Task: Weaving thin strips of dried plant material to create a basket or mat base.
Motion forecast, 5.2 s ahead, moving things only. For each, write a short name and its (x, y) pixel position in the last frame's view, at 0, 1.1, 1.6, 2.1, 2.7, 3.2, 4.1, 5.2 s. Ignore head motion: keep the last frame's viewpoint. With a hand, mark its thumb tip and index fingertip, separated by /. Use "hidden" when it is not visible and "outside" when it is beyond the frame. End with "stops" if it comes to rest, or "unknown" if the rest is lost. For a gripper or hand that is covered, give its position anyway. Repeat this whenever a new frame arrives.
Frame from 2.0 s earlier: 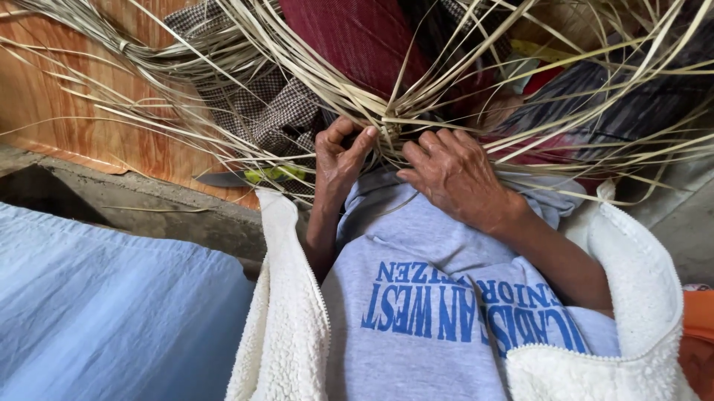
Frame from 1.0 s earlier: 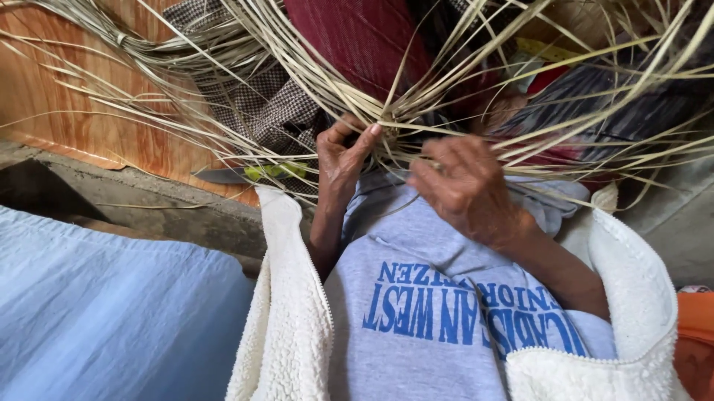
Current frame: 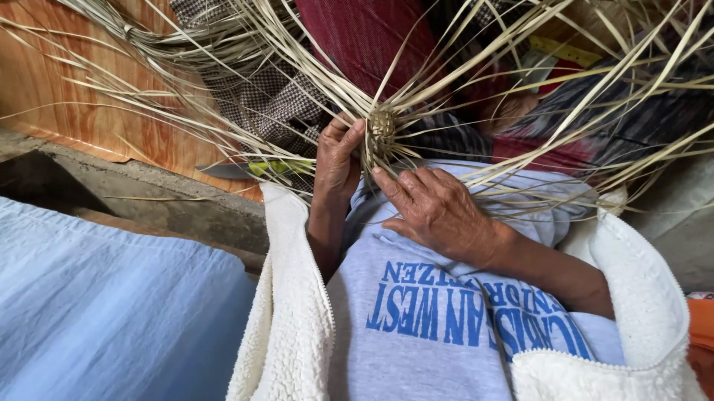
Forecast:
left hand: (360, 124)/(360, 127) (364, 126)/(375, 122) (376, 129)/(378, 127) (371, 126)/(370, 119) (369, 129)/(365, 116) (373, 125)/(364, 113) (389, 126)/(377, 115) (385, 123)/(384, 124)
right hand: (385, 215)/(371, 167) (412, 151)/(412, 149) (421, 119)/(423, 113) (386, 69)/(398, 81) (385, 53)/(395, 67) (419, 143)/(421, 148) (392, 133)/(384, 117) (411, 118)/(397, 103)

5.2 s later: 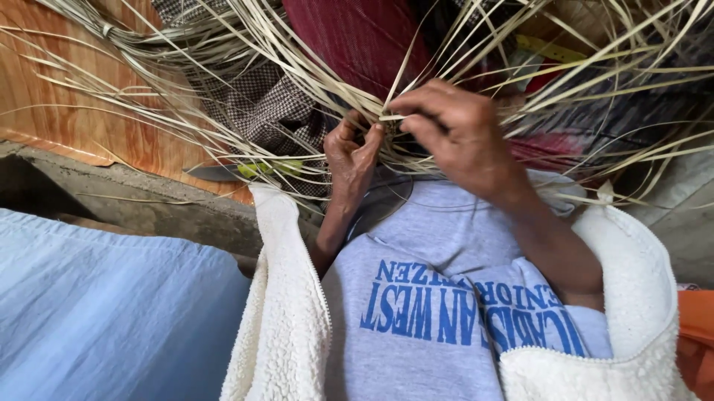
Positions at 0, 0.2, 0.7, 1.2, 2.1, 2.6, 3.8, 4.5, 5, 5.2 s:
woven straw base with long loose strips: (386, 123) (387, 122) (389, 123) (385, 125) (386, 122) (401, 141) (407, 128) (395, 124) (399, 111) (397, 105)
left hand: (382, 124)/(381, 125) (384, 122)/(385, 123) (381, 130)/(382, 126) (380, 133)/(379, 136) (367, 126)/(369, 136) (378, 149)/(386, 160) (375, 136)/(381, 143) (362, 130)/(365, 143) (375, 134)/(379, 135) (371, 123)/(377, 129)
right hand: (409, 119)/(395, 104) (390, 121)/(377, 108) (394, 126)/(388, 120) (385, 131)/(382, 122) (432, 109)/(444, 114) (459, 137)/(453, 117) (414, 139)/(403, 116) (437, 131)/(449, 122) (424, 99)/(424, 100) (423, 93)/(420, 78)

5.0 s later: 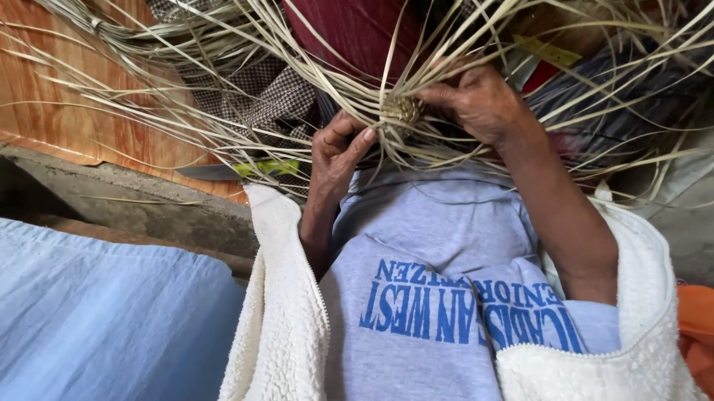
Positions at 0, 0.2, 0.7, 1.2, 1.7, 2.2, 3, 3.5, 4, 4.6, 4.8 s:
woven straw base with long loose strips: (398, 111) (396, 105) (394, 107) (391, 116) (384, 119) (388, 114) (390, 109) (390, 115) (386, 119) (384, 124) (393, 124)
left hand: (374, 135)/(378, 135) (371, 123)/(376, 130) (377, 116)/(380, 124) (376, 121)/(376, 129) (376, 116)/(377, 121) (375, 122)/(379, 114) (371, 124)/(374, 131) (378, 130)/(378, 128) (381, 131)/(375, 134) (386, 132)/(385, 128) (381, 130)/(383, 131)
right hand: (423, 99)/(423, 100) (423, 93)/(419, 78) (466, 116)/(463, 105) (404, 132)/(411, 121) (390, 138)/(399, 123) (402, 105)/(411, 94) (392, 72)/(404, 66) (396, 88)/(409, 87) (376, 119)/(376, 106) (374, 142)/(371, 142) (385, 188)/(387, 187)

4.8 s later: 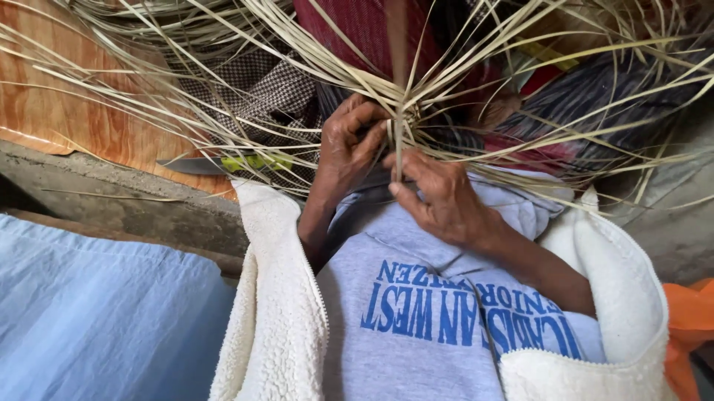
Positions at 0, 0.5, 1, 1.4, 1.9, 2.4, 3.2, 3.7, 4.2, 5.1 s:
left hand: (388, 121)/(390, 121) (389, 117)/(394, 121) (394, 118)/(398, 120) (403, 125)/(402, 124) (398, 128)/(396, 125) (393, 121)/(396, 124) (395, 120)/(402, 114) (400, 122)/(401, 120) (401, 122)/(399, 126) (409, 116)/(405, 136)
right hand: (393, 183)/(395, 181) (429, 185)/(442, 193) (399, 147)/(408, 144) (400, 118)/(403, 113) (404, 110)/(404, 98) (415, 155)/(419, 153) (407, 146)/(413, 141) (398, 124)/(392, 112) unknown

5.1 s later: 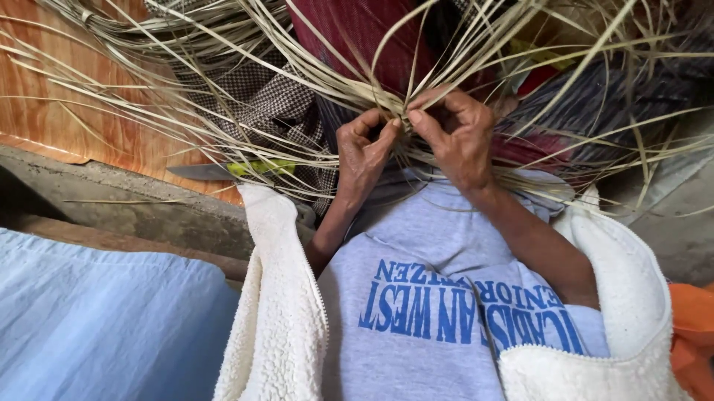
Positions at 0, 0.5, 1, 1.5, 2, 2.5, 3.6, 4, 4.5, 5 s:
left hand: (400, 118)/(397, 137) (382, 147)/(383, 123) (246, 132)/(258, 129) (201, 119)/(190, 153) (384, 119)/(382, 126) (381, 122)/(381, 128) (381, 123)/(385, 129) (382, 121)/(384, 125) (379, 123)/(375, 132) (380, 129)/(379, 132)
right hand: (408, 112)/(408, 113) (287, 228)/(276, 220) (397, 140)/(414, 118) (395, 139)/(407, 125) (394, 134)/(412, 137) (398, 129)/(405, 123) (406, 144)/(411, 147) (398, 149)/(404, 145) (393, 162)/(382, 130) (380, 109)/(383, 103)

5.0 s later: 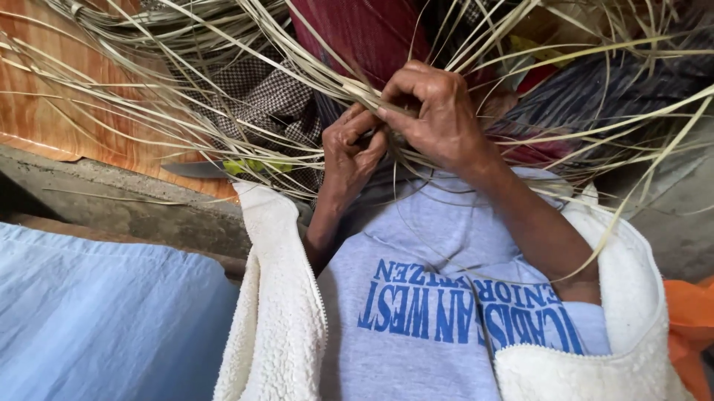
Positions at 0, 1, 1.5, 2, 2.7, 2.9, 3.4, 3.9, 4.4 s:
woven straw base with long loose strips: (394, 120) (403, 120) (403, 118) (393, 117) (397, 134) (396, 136) (398, 137) (398, 135) (401, 132)
left hand: (384, 130)/(383, 132) (395, 118)/(392, 127) (393, 120)/(386, 130) (375, 110)/(380, 131) (400, 134)/(397, 136) (405, 152)/(394, 134) (334, 122)/(378, 136) (375, 132)/(380, 134) (395, 138)/(399, 141)
right hand: (384, 109)/(388, 103) (634, 176)/(600, 194) (631, 158)/(601, 132) (402, 171)/(407, 130) (420, 174)/(419, 134) (418, 165)/(422, 130) (417, 163)/(419, 129) (418, 172)/(419, 131) (400, 120)/(394, 107)

